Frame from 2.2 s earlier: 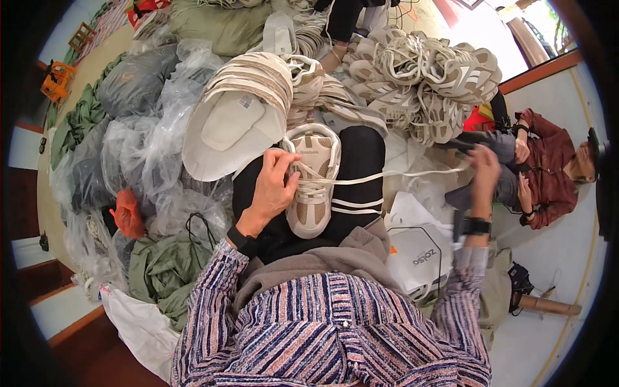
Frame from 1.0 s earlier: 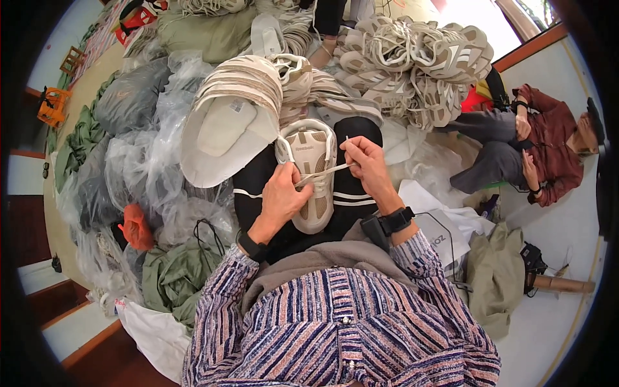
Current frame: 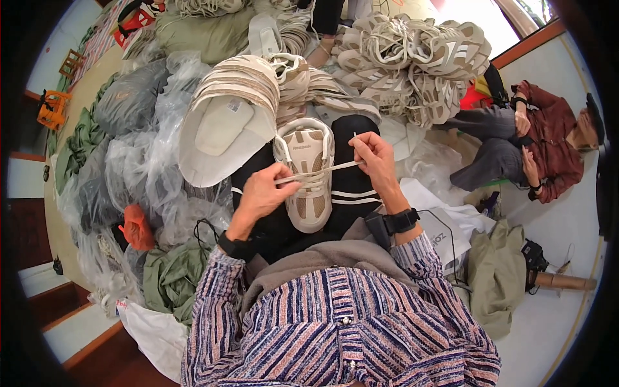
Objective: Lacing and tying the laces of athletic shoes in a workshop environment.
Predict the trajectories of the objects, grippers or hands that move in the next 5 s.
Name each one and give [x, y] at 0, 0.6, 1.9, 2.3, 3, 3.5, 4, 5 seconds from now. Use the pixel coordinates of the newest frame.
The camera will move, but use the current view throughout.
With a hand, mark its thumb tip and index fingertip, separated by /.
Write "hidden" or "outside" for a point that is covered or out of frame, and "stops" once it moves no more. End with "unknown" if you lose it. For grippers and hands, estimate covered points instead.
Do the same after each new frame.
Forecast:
cream flat shoelace: [315, 173] [323, 178] [323, 174] [313, 173] [302, 173] [276, 171] [269, 169] [294, 172]
left hand: [295, 185]/[287, 180] [317, 169]/[316, 167] [317, 171]/[319, 166] [291, 155]/[294, 149] [251, 169]/[257, 173] [77, 195]/[80, 189] [64, 177]/[70, 167] [276, 176]/[275, 172]
right hand: [355, 140]/[351, 145] [332, 171]/[335, 171] [332, 171]/[336, 172] [332, 172]/[335, 169] [345, 181]/[350, 180] [334, 190]/[332, 180] [321, 169]/[329, 165] [321, 170]/[332, 164]

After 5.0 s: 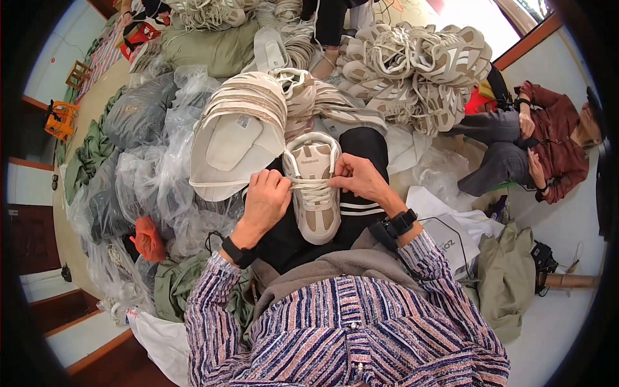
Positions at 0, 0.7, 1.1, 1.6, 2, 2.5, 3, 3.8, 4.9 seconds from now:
cream flat shoelace: [305, 185] [275, 182] [266, 204] [261, 208] [273, 206] [255, 195] [249, 227] [298, 197] [291, 181]
left hand: [287, 188]/[285, 185] [258, 185]/[268, 178] [254, 214]/[260, 213] [241, 219]/[244, 206] [260, 215]/[267, 222] [178, 239]/[182, 241] [159, 235]/[160, 236] [266, 194]/[267, 192] [296, 188]/[291, 193]
right hand: [331, 182]/[341, 176] [298, 176]/[294, 181] [275, 204]/[281, 210] [277, 205]/[288, 211] [284, 207]/[295, 213] [291, 180]/[301, 186] [286, 229]/[297, 231] [321, 183]/[317, 182] [308, 182]/[307, 186]

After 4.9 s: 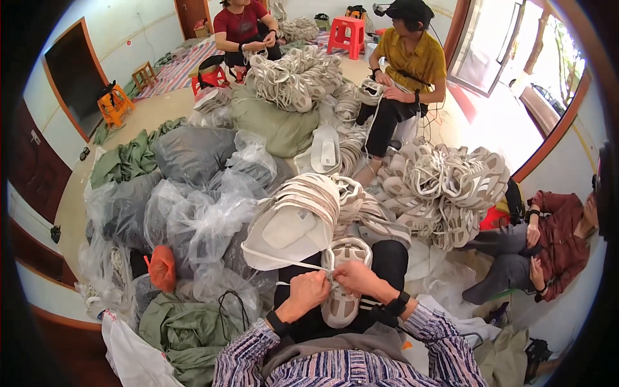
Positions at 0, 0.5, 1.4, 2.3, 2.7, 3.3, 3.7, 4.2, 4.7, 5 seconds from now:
cream flat shoelace: [324, 272] [323, 271] [314, 276] [362, 277] [352, 275] [344, 277] stops
left hand: [326, 278]/[321, 282] [330, 280]/[327, 279] [265, 276]/[267, 268] [321, 279]/[325, 268] [319, 271]/[318, 267] [312, 270]/[307, 272] stops
right hand: [338, 276]/[336, 279] [336, 279]/[334, 279] [376, 247]/[373, 251] [557, 251]/[553, 250] [482, 249]/[480, 243] [374, 268]/[374, 267] [382, 270]/[383, 268] [379, 283]/[378, 283] [365, 294]/[365, 293] [370, 289]/[372, 287]

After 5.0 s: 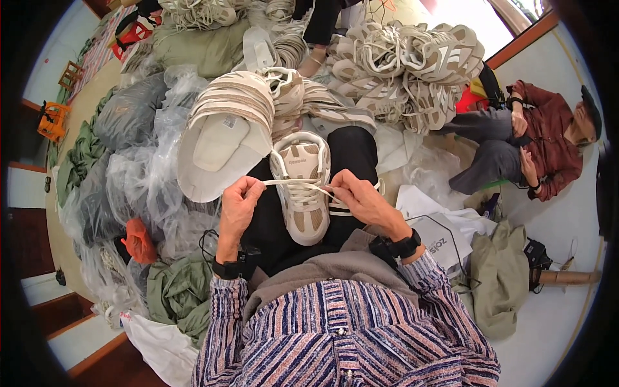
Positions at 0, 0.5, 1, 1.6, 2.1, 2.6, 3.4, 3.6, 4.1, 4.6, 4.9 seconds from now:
cream flat shoelace: [302, 185] [297, 190] [288, 199] hidden outside [339, 181] [289, 183] [297, 185] [301, 171] [294, 187] [294, 183]
left hand: [261, 181]/[262, 188] [275, 185]/[278, 194] [288, 108]/[299, 136] unknown
right hand: [335, 189]/[337, 187] [323, 213]/[323, 210] [320, 76]/[312, 63] unknown

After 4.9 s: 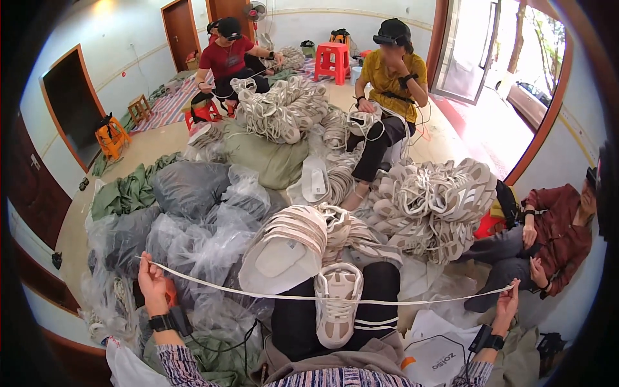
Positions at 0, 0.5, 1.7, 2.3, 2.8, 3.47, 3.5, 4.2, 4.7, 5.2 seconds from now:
cream flat shoelace: [334, 301] [338, 303] [350, 322] [335, 318] [335, 317] [335, 315] [335, 315] [338, 309] [312, 299] [304, 301]
left hand: [141, 258]/[143, 251] [298, 279]/[304, 280] [304, 329]/[312, 327] [329, 301]/[329, 295] [330, 300]/[330, 295] [328, 301]/[330, 297] [328, 300]/[330, 296] [305, 290]/[303, 291] [165, 271]/[159, 273] [153, 283]/[149, 286]
right hand: [519, 282]/[515, 277] [385, 322]/[382, 321] [485, 299]/[484, 302] [347, 304]/[346, 296] [345, 302]/[347, 295] [349, 306]/[346, 297] [348, 305]/[345, 296] [359, 307]/[361, 295] [360, 303]/[357, 292] [346, 303]/[346, 297]

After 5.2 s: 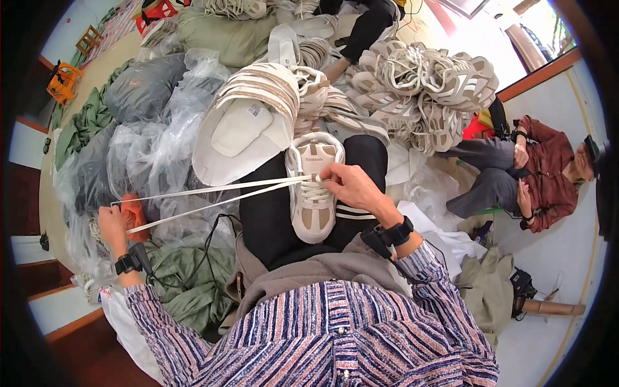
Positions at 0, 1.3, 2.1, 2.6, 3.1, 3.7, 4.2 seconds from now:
cream flat shoelace: [276, 184] [235, 190] [309, 185] [315, 188] [317, 189] [317, 190] [315, 180]
left hand: [113, 205]/[111, 211] [227, 187]/[217, 169] [300, 180]/[298, 177] [305, 178]/[300, 179] [308, 179]/[301, 181] [306, 183]/[308, 169] [310, 166]/[307, 162]
right hand: [327, 184]/[326, 177] [248, 161]/[244, 166] [328, 182]/[327, 180] [330, 181]/[329, 178] [328, 183]/[328, 182] [332, 184]/[330, 182] [327, 175]/[323, 166]

